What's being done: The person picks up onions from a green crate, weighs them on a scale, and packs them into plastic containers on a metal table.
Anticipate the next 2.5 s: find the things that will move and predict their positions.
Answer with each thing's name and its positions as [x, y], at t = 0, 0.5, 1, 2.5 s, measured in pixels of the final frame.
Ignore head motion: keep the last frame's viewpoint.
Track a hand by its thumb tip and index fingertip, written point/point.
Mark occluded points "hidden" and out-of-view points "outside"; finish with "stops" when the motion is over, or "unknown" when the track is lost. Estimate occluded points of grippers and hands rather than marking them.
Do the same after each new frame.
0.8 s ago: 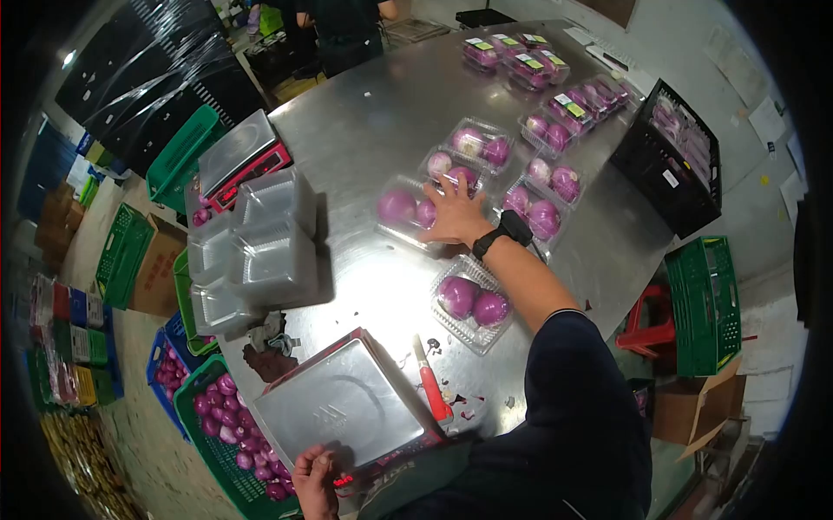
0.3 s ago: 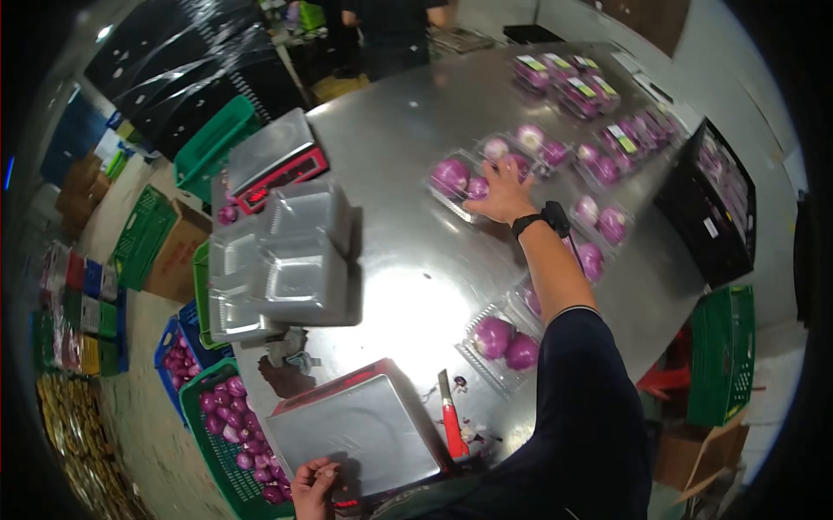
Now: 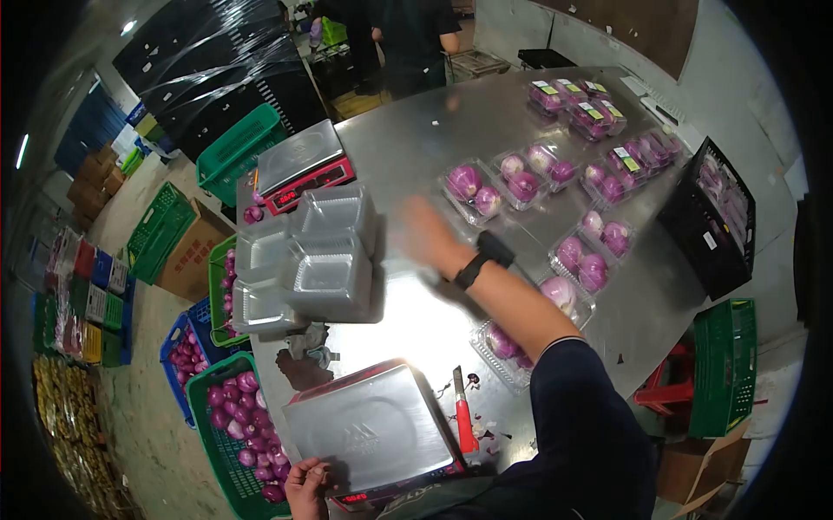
empty clear plastic clamshell container: [327, 274] [321, 277] [301, 364] [234, 472]
left hand: [319, 467]/[319, 459] [267, 509]/[268, 509] [237, 504]/[238, 504] [245, 479]/[257, 474]
right hand: [396, 234]/[396, 216] [318, 313]/[328, 306] [310, 405]/[316, 401] [254, 510]/[242, 481]

